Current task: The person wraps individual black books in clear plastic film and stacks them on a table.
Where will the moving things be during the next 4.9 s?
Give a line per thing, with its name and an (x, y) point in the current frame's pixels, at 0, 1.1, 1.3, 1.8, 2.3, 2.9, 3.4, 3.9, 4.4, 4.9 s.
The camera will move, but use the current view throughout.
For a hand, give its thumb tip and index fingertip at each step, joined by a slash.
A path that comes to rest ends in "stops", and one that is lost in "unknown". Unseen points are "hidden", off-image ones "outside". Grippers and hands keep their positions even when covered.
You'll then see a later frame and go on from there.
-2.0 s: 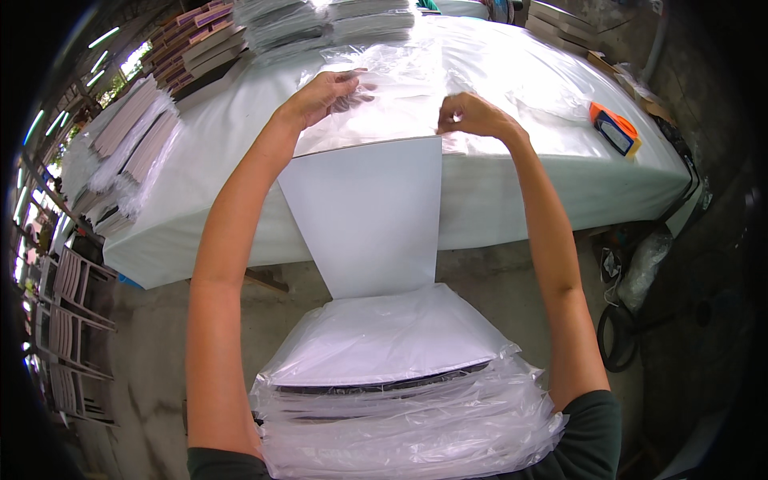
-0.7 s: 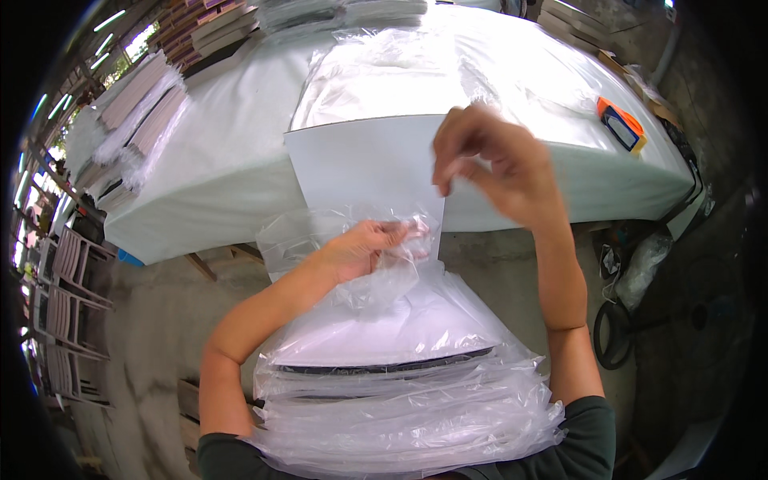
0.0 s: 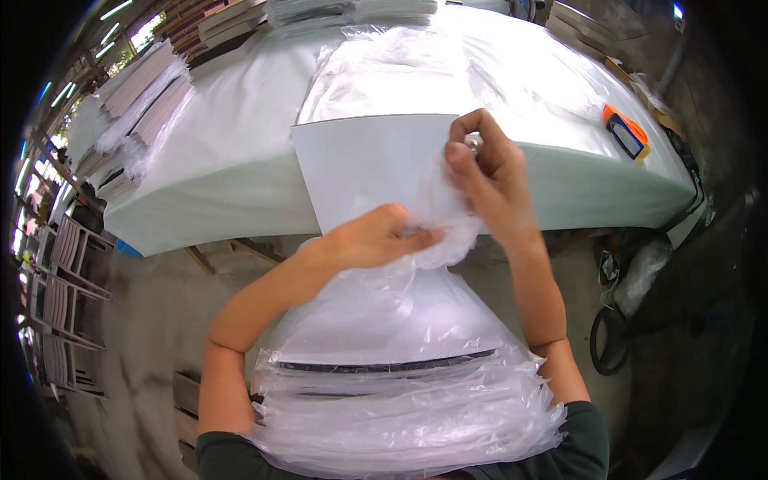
white and black book: (374, 180) (389, 190) (387, 192) (387, 230) (384, 246) (392, 311) stops
clear plastic bag: (414, 234) (400, 219) (386, 190) (388, 222) (384, 243) (392, 308) stops
clear plastic bag: hidden hidden hidden hidden hidden hidden (426, 67) (429, 205) (407, 206) (415, 189)
left hand: (429, 247)/(420, 228) (298, 186)/(292, 145) (287, 173)/(286, 136) (286, 199)/(313, 164) (323, 253)/(330, 248) (314, 117)/(311, 84) (437, 62)/(427, 60) (442, 189)/(464, 199) (422, 158)/(451, 175) (373, 121)/(361, 81)
right hand: (441, 151)/(453, 150) (456, 168)/(461, 135) (473, 165)/(464, 127) (461, 193)/(457, 193) (450, 231)/(446, 228) (490, 123)/(492, 116) (472, 46)/(476, 51) (503, 72)/(504, 68) (449, 198)/(447, 185) (462, 191)/(473, 187)

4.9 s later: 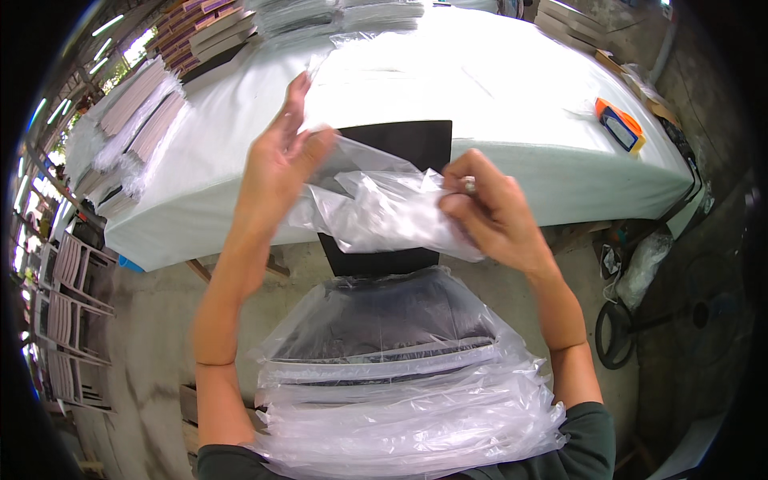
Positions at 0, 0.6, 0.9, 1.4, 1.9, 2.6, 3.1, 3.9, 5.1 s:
white and black book: (378, 168) (378, 168) (378, 168) (369, 197) (370, 204) (368, 226) (379, 226) (392, 301) (392, 301)
clear plastic bag: (384, 206) (336, 221) (378, 232) (372, 188) (365, 192) (369, 214) (372, 217) (393, 300) (393, 300)
left hand: (347, 133)/(333, 93) (227, 204)/(270, 179) (226, 214)/(264, 191) (300, 208)/(305, 174) (262, 185)/(259, 148) (291, 232)/(299, 229) (298, 229)/(308, 223) (262, 206)/(258, 187) (402, 97)/(395, 98)
right hand: (441, 198)/(453, 193) (447, 200)/(419, 204) (506, 151)/(465, 151) (451, 149)/(449, 125) (457, 160)/(447, 119) (453, 197)/(447, 191) (462, 221)/(454, 203) (493, 144)/(491, 149) (438, 75)/(449, 72)

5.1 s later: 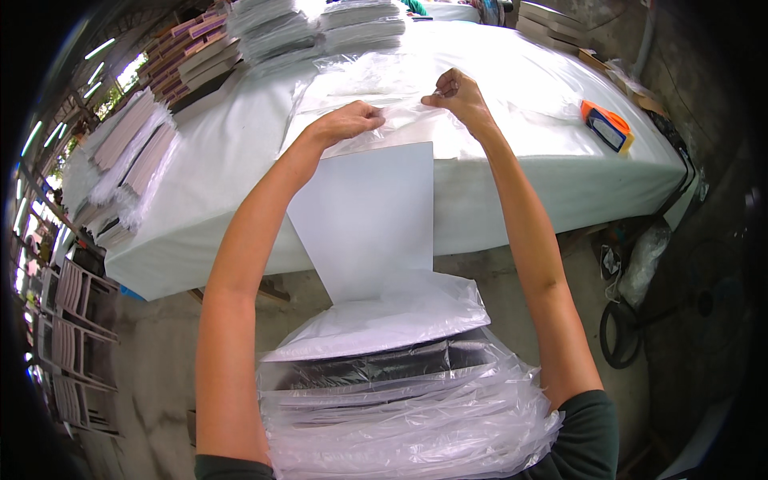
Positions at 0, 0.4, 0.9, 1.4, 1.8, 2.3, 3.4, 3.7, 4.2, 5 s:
white and black book: (366, 220) (366, 220) (366, 220) (366, 220) (366, 220) (366, 220) (366, 220) (366, 220) (366, 220) (360, 245)
clear plastic bag: (378, 108) (380, 112) (369, 113) (337, 100) (244, 149) (325, 255) (348, 308) (357, 260) (364, 261) (357, 251)
left hand: (390, 121)/(384, 122) (380, 116)/(387, 92) (359, 110)/(355, 79) (321, 55)/(316, 26) (356, 176)/(354, 131) (351, 188)/(310, 114) (264, 254)/(283, 254) (282, 260)/(298, 248) (286, 267)/(296, 243) (255, 221)/(266, 201)
right hand: (424, 96)/(435, 92) (402, 115)/(409, 98) (398, 140)/(396, 131) (386, 133)/(387, 125) (397, 100)/(393, 90) (414, 285)/(416, 265) (407, 287)/(403, 282) (431, 195)/(411, 187) (493, 204)/(466, 196) (442, 186)/(450, 191)

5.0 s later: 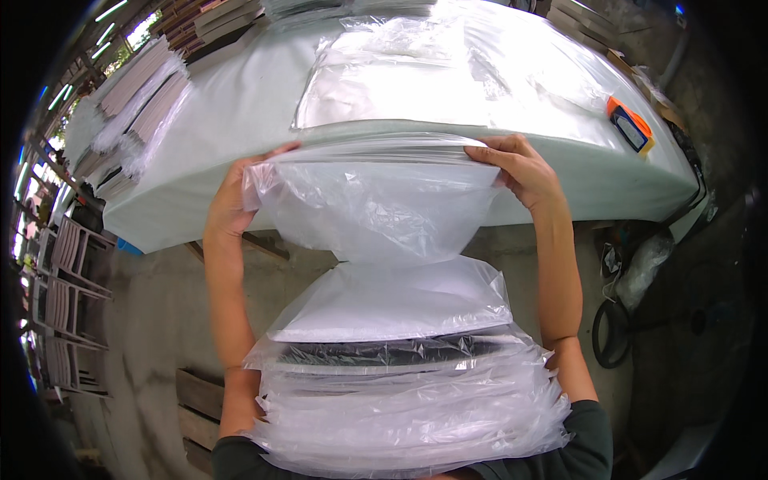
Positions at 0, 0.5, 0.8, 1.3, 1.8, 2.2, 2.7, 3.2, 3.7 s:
white and black book: (382, 198) (384, 203) (386, 201) (389, 179) (378, 179) (388, 176) (391, 174) (390, 174) (379, 173)
clear plastic bag: (374, 206) (378, 195) (383, 185) (386, 179) (376, 180) (384, 177) (388, 175) (386, 175) (377, 173)
stack of plastic-wrapped books: (406, 418) (406, 418) (406, 418) (406, 418) (406, 418) (406, 418) (406, 418) (406, 418) (398, 399)
left hand: (267, 166)/(281, 146) (300, 199)/(313, 190) (314, 202)/(324, 195) (334, 249)/(338, 245) (335, 254)/(320, 233) (332, 253)/(320, 242) (341, 248)/(331, 237) (336, 254)/(330, 256) (328, 333)/(326, 325)
right hand: (472, 149)/(478, 156) (473, 175)/(465, 167) (462, 206)/(459, 194) (446, 252)/(443, 246) (440, 228)/(434, 224) (433, 259)/(428, 253) (434, 254)/(430, 252) (432, 254)/(429, 247) (568, 334)/(534, 270)

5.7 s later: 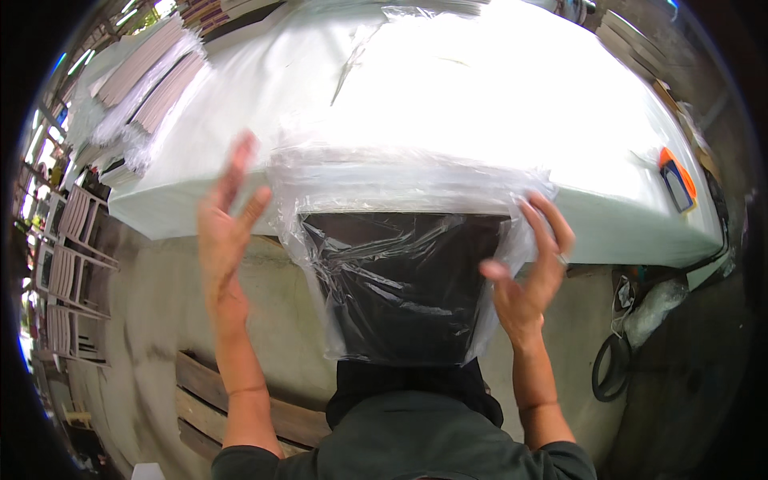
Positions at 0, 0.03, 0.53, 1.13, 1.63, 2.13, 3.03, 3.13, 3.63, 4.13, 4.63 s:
stack of plastic-wrapped books: (406, 252) (406, 252) (409, 265) (411, 369) outside stops
plastic-wrapped book: hidden hidden hidden (448, 281) (464, 346) (472, 372) (418, 258) (417, 255) (423, 234) (420, 391) (420, 391)
left hand: (274, 190)/(244, 141) (296, 170)/(259, 113) (426, 129)/(384, 134) (436, 140)/(456, 113) (448, 150)/(448, 175) (411, 132)/(431, 147) (347, 291)/(336, 306) (344, 289)/(335, 305) (338, 281)/(331, 295) (351, 231)/(292, 140) (448, 106)/(430, 89)
right hand: (470, 264)/(531, 205) (458, 248)/(515, 190) (421, 187)/(455, 160) (432, 413)/(467, 355) (489, 296)/(511, 243) (498, 409)/(513, 381) (485, 301)/(483, 298) (487, 298)/(486, 294) (484, 292)/(487, 295) (525, 257)/(522, 250) (496, 170)/(505, 155)

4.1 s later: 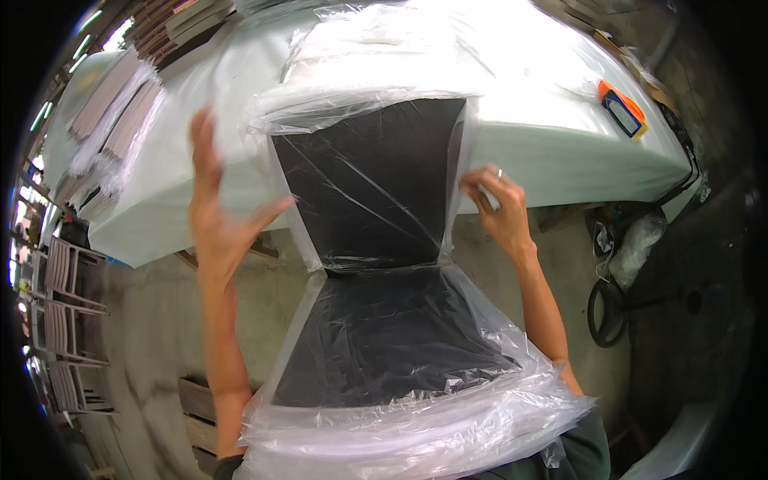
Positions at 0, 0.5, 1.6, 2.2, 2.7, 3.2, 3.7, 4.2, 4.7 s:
plastic-wrapped book: hidden hidden hidden (362, 190) (370, 181) (370, 180) (374, 193) (370, 188) (357, 244)
left hand: (289, 190)/(227, 121) (359, 69)/(346, 61) (350, 60)/(313, 90) (342, 89)/(351, 91) (310, 242)/(270, 214) (316, 277)/(307, 278) (311, 279)/(304, 273) (236, 177)/(202, 147) (369, 133)/(403, 57)
right hand: (471, 194)/(466, 187) (414, 113)/(419, 97) (415, 187)/(413, 152) (514, 165)/(519, 142) (438, 226)/(451, 213) (449, 256)/(446, 255) (450, 265)/(444, 266) (482, 143)/(488, 129) (475, 228)/(487, 220)

